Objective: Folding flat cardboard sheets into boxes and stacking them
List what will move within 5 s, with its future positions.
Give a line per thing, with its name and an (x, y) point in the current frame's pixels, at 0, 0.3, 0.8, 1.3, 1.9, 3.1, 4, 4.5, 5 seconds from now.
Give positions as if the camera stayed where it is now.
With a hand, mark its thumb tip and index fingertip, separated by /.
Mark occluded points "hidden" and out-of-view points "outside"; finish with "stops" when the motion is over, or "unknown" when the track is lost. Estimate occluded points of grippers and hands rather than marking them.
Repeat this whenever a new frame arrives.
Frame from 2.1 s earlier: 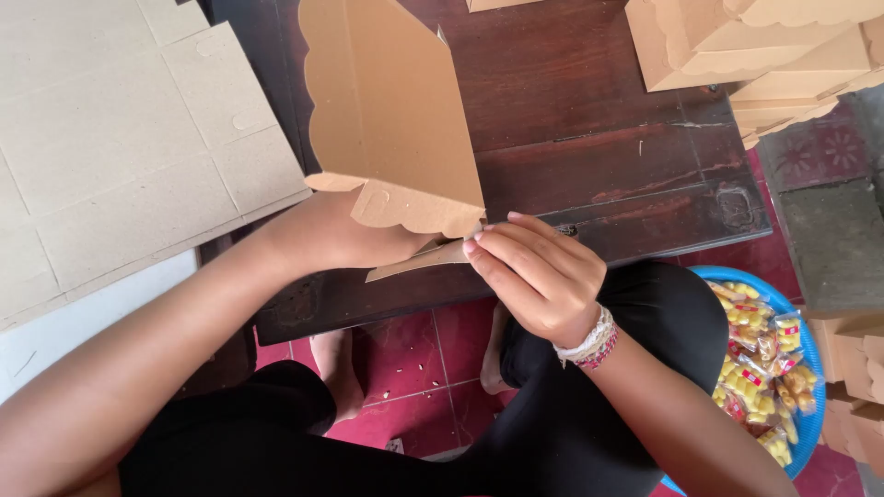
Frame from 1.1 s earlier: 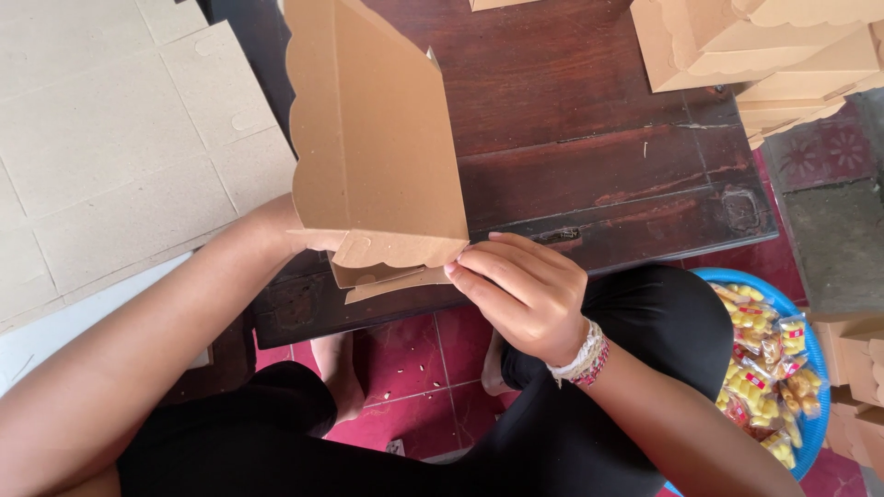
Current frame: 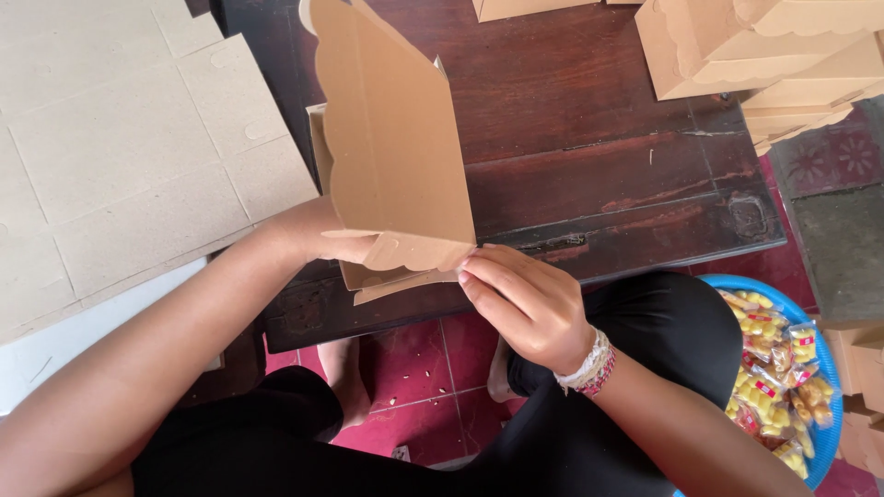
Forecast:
brown cardboard box with scalloped lid: (395, 155) (399, 156) (400, 156) (403, 159) (404, 158) (468, 182) (363, 100) (420, 144) (476, 157)
left hand: (394, 239)/(391, 240) (388, 239)/(383, 241) (440, 235)/(425, 247) (444, 234)/(417, 256) (440, 257)/(430, 265) (435, 270)/(436, 278) (275, 194)/(291, 147) (336, 183)/(193, 43) (449, 278)/(493, 279)
right hand: (465, 270)/(467, 284) (472, 266)/(474, 277) (468, 270)/(469, 278) (470, 259)/(470, 273) (435, 265)/(446, 263) (431, 303)/(470, 293) (511, 246)/(553, 236) (497, 249)/(485, 275) (501, 258)/(489, 273)

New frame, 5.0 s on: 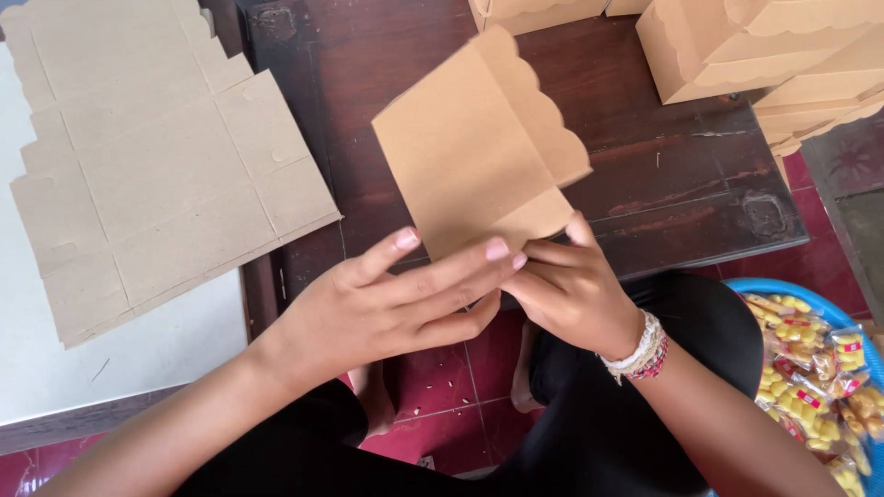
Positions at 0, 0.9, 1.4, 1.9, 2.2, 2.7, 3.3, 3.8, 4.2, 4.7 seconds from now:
brown cardboard box with scalloped lid: (477, 166) (441, 163) (436, 177) (413, 172) (417, 170) (432, 143) stops
left hand: (455, 278)/(495, 278) (434, 253)/(465, 241) (395, 248)/(398, 270) (373, 212)/(353, 259) (365, 226)/(388, 262) (434, 226)/(432, 258) (464, 210)/(450, 242) (472, 224)/(453, 245) (467, 221)/(453, 247) (480, 224)/(459, 249)
right hand: (506, 259)/(495, 274) (498, 285)/(490, 288) (503, 272)/(498, 272) (512, 262)/(507, 280) (481, 293)/(483, 301) (462, 295)/(471, 307) (467, 290)/(481, 305) (463, 291)/(476, 307) (464, 293)/(476, 309) (463, 299)/(469, 310)

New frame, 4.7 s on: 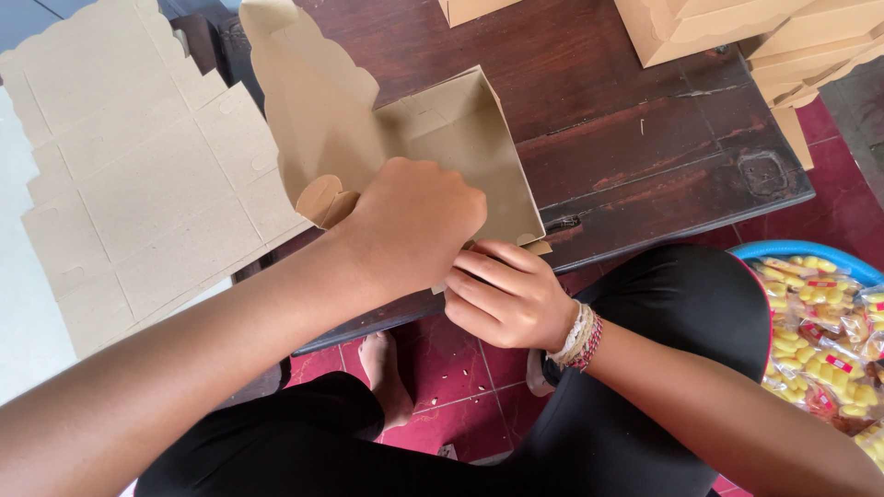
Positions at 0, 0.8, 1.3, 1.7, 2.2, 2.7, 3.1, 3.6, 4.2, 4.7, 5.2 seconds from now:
brown cardboard box with scalloped lid: (398, 138) (393, 140) (396, 138) (395, 141) (396, 144) (392, 148) (386, 152) (386, 154) (365, 188) (364, 191) (359, 185)
left hand: (461, 211)/(441, 238) (437, 195)/(434, 229) (429, 199)/(426, 228) (430, 202)/(428, 229) (441, 226)/(433, 237) (445, 244)/(442, 244) (430, 248)/(435, 252) (439, 244)/(429, 244) (410, 271)/(429, 257) (426, 273)/(441, 257) (432, 271)/(441, 258)

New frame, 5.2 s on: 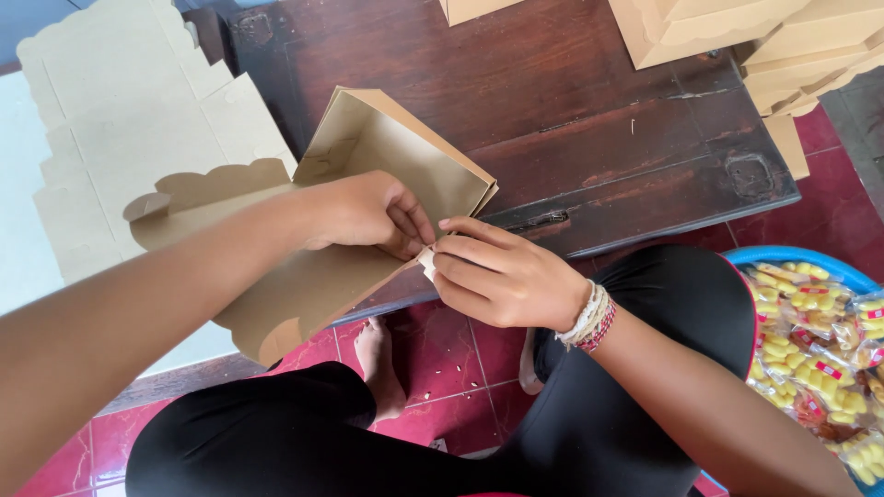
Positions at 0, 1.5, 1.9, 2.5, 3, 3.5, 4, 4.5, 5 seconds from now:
brown cardboard box with scalloped lid: (348, 171) (424, 151) (415, 136) (395, 108) (393, 127) (390, 137) (386, 141) (380, 150) (379, 145)
left hand: (418, 259)/(428, 247) (396, 269)/(379, 170) (364, 221)/(331, 210) (325, 217)/(324, 201) (329, 229)/(310, 205) (328, 238)/(334, 218) (335, 250)/(337, 241) (347, 269)/(349, 264) (363, 271)/(373, 278)
right hand: (428, 270)/(434, 274) (416, 244)/(450, 232) (450, 227)/(474, 238) (377, 225)/(393, 199) (385, 229)/(387, 223) (408, 275)/(384, 259) (390, 280)/(376, 274) (390, 291)/(376, 279) (382, 281)/(380, 276)

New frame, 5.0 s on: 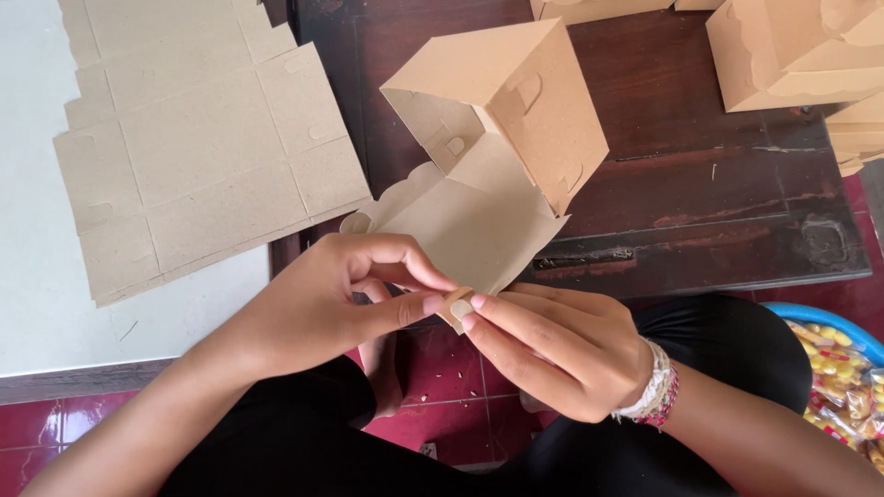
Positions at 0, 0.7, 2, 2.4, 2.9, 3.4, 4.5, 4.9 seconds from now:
brown cardboard box with scalloped lid: (486, 166) (478, 154) (469, 160) (473, 161) (500, 166) (521, 166) (459, 168) (442, 175)
left hand: (441, 301)/(448, 308) (440, 310)/(460, 300) (437, 319)/(457, 303) (445, 328)/(459, 308) (450, 311)/(440, 290) (404, 299)/(411, 193) (453, 280)/(488, 244) (468, 280)/(504, 258)
right hand: (469, 319)/(471, 316) (464, 323)/(458, 319) (467, 337)/(460, 329) (456, 332)/(459, 317) (463, 301)/(456, 293) (495, 276)/(494, 270) (476, 289)/(530, 251) (488, 308)/(552, 251)

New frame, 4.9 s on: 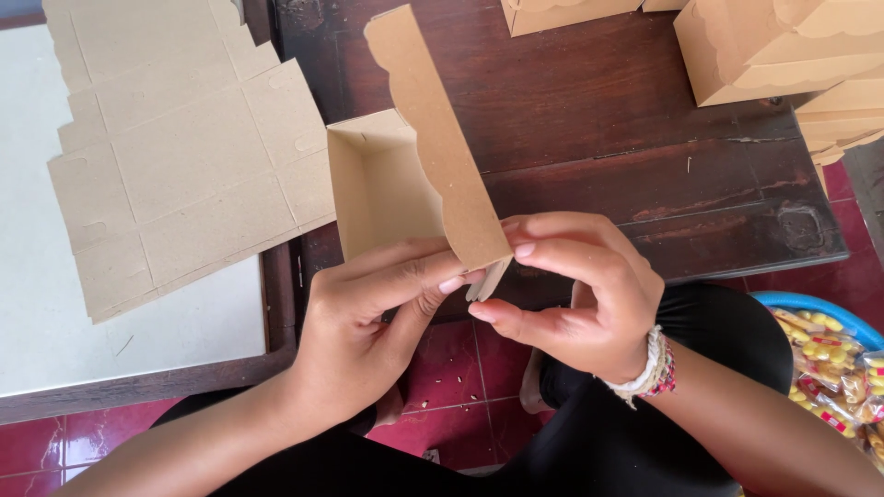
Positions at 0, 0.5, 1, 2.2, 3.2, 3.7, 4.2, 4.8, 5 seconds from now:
brown cardboard box with scalloped lid: (421, 179) (449, 156) (458, 133) (436, 136) (439, 135) (439, 136) stops
left hand: (450, 278)/(483, 255) (481, 210)/(500, 199) (486, 189)/(503, 188) (473, 194)/(475, 201) (468, 208)/(469, 191) (469, 210)/(463, 195) (472, 217)/(463, 206) (464, 208)/(459, 203) (464, 214)/(457, 205)
right hand: (474, 306)/(529, 247) (533, 226)/(539, 210) (533, 191)/(532, 186) (523, 194)/(521, 187) (512, 203)/(510, 196) (511, 202)/(510, 202) (508, 214)/(508, 212) (520, 204)/(518, 207) (494, 217)/(519, 208)

